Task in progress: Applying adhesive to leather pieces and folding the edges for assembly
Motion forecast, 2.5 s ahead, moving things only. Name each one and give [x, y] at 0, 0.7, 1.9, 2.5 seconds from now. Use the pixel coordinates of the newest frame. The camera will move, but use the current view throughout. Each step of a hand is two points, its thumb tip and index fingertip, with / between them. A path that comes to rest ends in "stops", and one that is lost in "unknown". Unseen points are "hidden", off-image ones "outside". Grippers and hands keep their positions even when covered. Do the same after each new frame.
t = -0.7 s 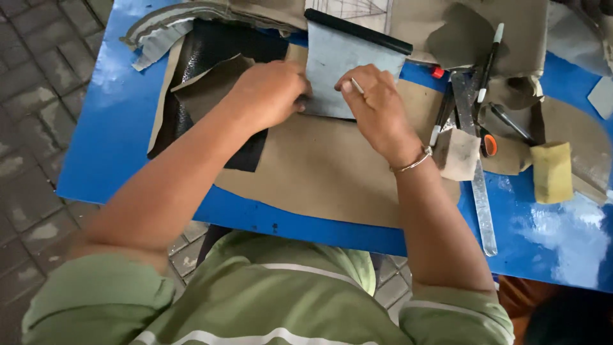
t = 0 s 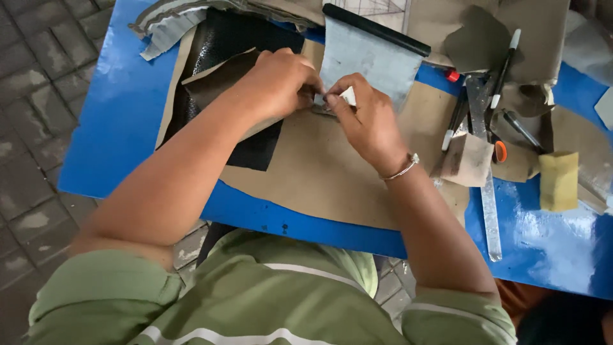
small white glue applicator: [349, 96] [369, 98] [366, 98] [358, 102]
right hand: [332, 98]/[333, 95] [357, 99]/[358, 104] [353, 100]/[355, 102] [345, 108]/[344, 105]

